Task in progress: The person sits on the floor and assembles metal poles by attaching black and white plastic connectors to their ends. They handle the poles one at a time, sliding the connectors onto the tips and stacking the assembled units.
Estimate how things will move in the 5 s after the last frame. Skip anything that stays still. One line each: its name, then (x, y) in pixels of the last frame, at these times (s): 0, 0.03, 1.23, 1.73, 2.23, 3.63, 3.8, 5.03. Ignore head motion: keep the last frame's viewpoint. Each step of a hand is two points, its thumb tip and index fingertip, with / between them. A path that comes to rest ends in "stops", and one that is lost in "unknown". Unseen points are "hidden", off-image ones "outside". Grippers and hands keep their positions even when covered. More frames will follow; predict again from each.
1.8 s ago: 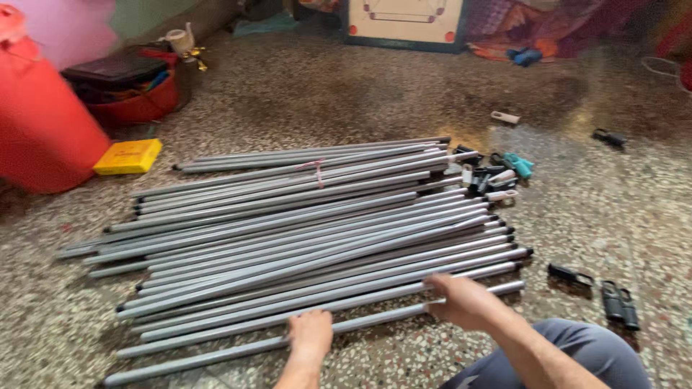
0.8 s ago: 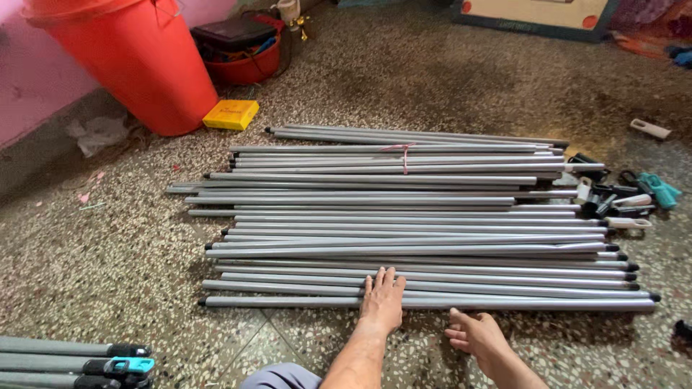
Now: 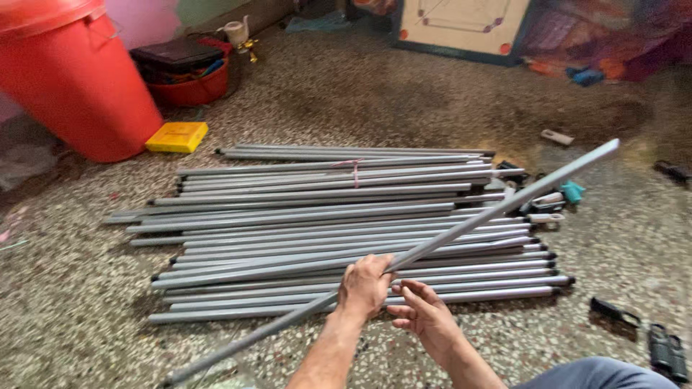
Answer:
grey metal pole: (384, 270) (388, 271) (378, 319) (380, 322) (381, 325) (359, 322) stops
small bundle of grey poles: hidden hidden (375, 296) (375, 296) (376, 299) (378, 285) (380, 285) (323, 168)
left hand: (393, 275)/(392, 259) (393, 277)/(393, 261) (350, 307)/(353, 294) (351, 305)/(354, 282) (354, 308)/(354, 264) (348, 298)/(356, 277) (351, 298)/(357, 279) (318, 150)/(304, 147)
right hand: (411, 291)/(404, 283) (414, 289)/(407, 282) (418, 308)/(435, 289) (416, 306)/(447, 292) (418, 304)/(456, 289) (423, 290)/(428, 288) (424, 289)/(429, 286) (437, 264)/(446, 233)

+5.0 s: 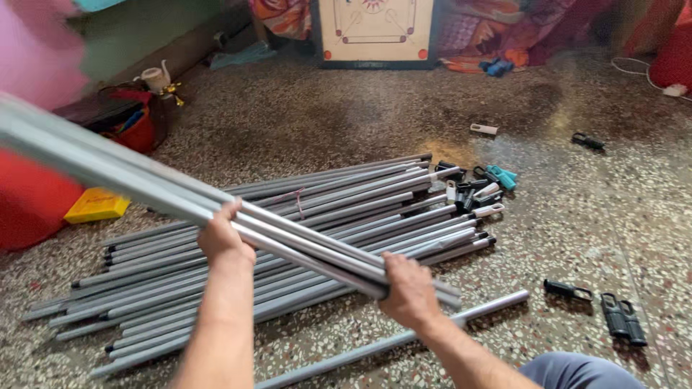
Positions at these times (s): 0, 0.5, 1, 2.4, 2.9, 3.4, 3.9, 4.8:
small bundle of grey poles: (238, 225) (275, 331) (295, 348) (307, 364) (267, 375) stops
grey metal pole: (285, 309) (285, 309) (285, 309) (285, 309) (285, 309) (279, 314) (286, 346) hidden
left hand: (235, 203)/(223, 202) (272, 313)/(274, 311) (295, 326)/(298, 338) (308, 351)/(289, 323) (303, 346)/(283, 318) (306, 339)/(284, 310) (313, 355)/(292, 318) (331, 359)/(313, 323)
right hand: (383, 293)/(385, 259) (424, 287)/(406, 271) (433, 290)/(419, 282) (380, 339)/(394, 296) (359, 294)/(356, 267) (358, 294)/(352, 284) (381, 323)/(376, 308) (380, 284)/(358, 254)

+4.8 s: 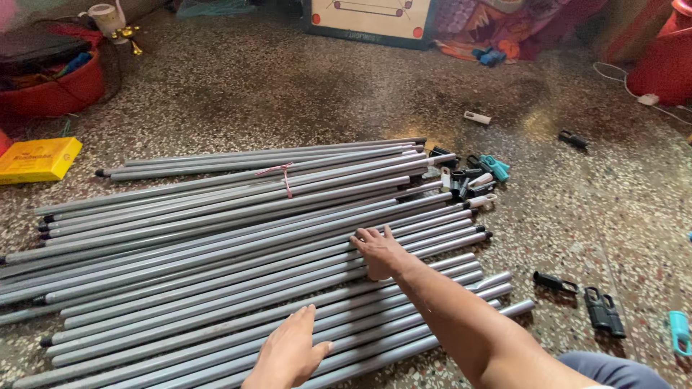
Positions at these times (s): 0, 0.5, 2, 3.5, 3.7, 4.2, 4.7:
large bundle of grey poles: (287, 281) (289, 280) (298, 278) (277, 213) (289, 207) (302, 207) (313, 278)
left hand: (328, 345)/(307, 307) (330, 345)/(309, 307) (334, 336)/(309, 301) (326, 293)/(267, 233) (324, 291)/(255, 217) (234, 295)/(230, 243) (190, 336)/(205, 299)
right hand: (377, 268)/(354, 236) (377, 273)/(348, 237) (375, 263)/(353, 246) (273, 256)/(270, 222) (275, 248)/(277, 212) (280, 211)/(281, 195) (416, 220)/(415, 220)

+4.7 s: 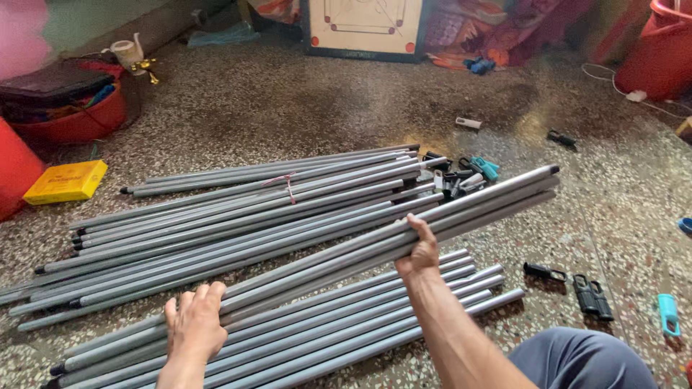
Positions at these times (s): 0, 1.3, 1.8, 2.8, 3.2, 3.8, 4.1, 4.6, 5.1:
large bundle of grey poles: (319, 270) (311, 321) (307, 314) (292, 293) (300, 297) (300, 297) (300, 297) hidden hidden
few grey poles: hidden hidden (260, 261) (271, 261) (280, 262) (274, 280) (271, 290) (273, 287) (317, 280)
left hand: (211, 326)/(223, 294) (284, 347)/(289, 301) (322, 354)/(298, 293) (308, 360)/(301, 293) (306, 334)/(320, 308) (300, 342)/(308, 314) (286, 339)/(296, 321) (295, 338)/(296, 321) (290, 333)/(289, 326)
right hand: (412, 217)/(412, 217) (412, 304)/(423, 325) (368, 338)/(376, 329) (334, 251)/(340, 223) (340, 256)/(339, 233) (312, 272)/(310, 261) (295, 291)/(294, 272) (326, 292)/(333, 261) (425, 304)/(419, 281)

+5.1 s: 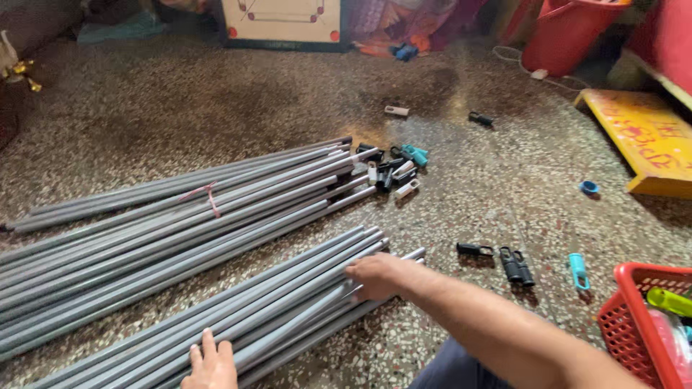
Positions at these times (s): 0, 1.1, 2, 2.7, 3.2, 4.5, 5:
grey metal pole: (232, 363) (268, 346) (241, 357) (189, 357) outside outside outside
black plastic connector: (510, 265) (451, 250) (439, 249) stops
black plastic connector: (524, 269) (461, 259) (454, 272) (365, 246) (324, 287) (319, 303) (325, 302)
left hand: (224, 356)/(224, 349) (241, 334)/(244, 322) (246, 364)/(254, 342) (219, 348)/(230, 330) (287, 326)/(279, 304) (292, 317)/(279, 323) (296, 315)/(286, 309)
right hand: (356, 302)/(351, 279) (457, 284)/(467, 248) (460, 273)/(448, 265) (362, 257)/(364, 245) (320, 300)/(323, 291) (329, 311)/(313, 286) (324, 313)/(311, 289)

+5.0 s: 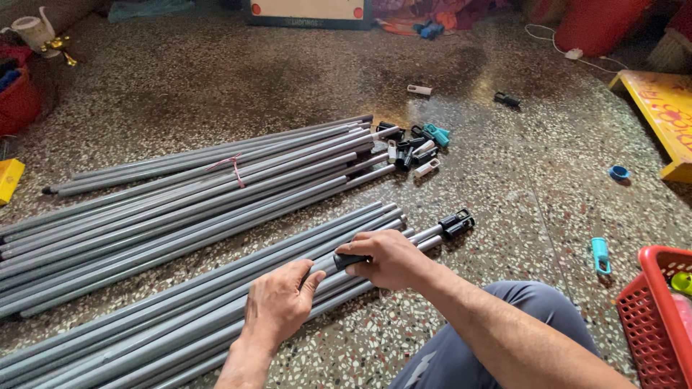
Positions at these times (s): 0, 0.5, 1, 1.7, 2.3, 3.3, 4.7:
grey metal pole: (189, 327) (178, 333) (155, 359) (160, 345) (166, 345) (164, 349) (201, 330)
black plastic connector: (351, 259) (352, 263) (344, 273) (353, 257) (352, 263) (347, 261) (383, 233)
left hand: (323, 273)/(313, 269) (322, 277)/(314, 271) (317, 293)/(313, 281) (324, 284)/(293, 295) (327, 284)/(297, 293) (323, 281)/(296, 298) (290, 292)/(279, 281)
right hand: (348, 273)/(337, 250) (352, 278)/(344, 254) (342, 288)/(335, 267) (352, 261)/(351, 252) (352, 253)/(357, 254) (338, 272)/(345, 250) (372, 216)/(383, 224)

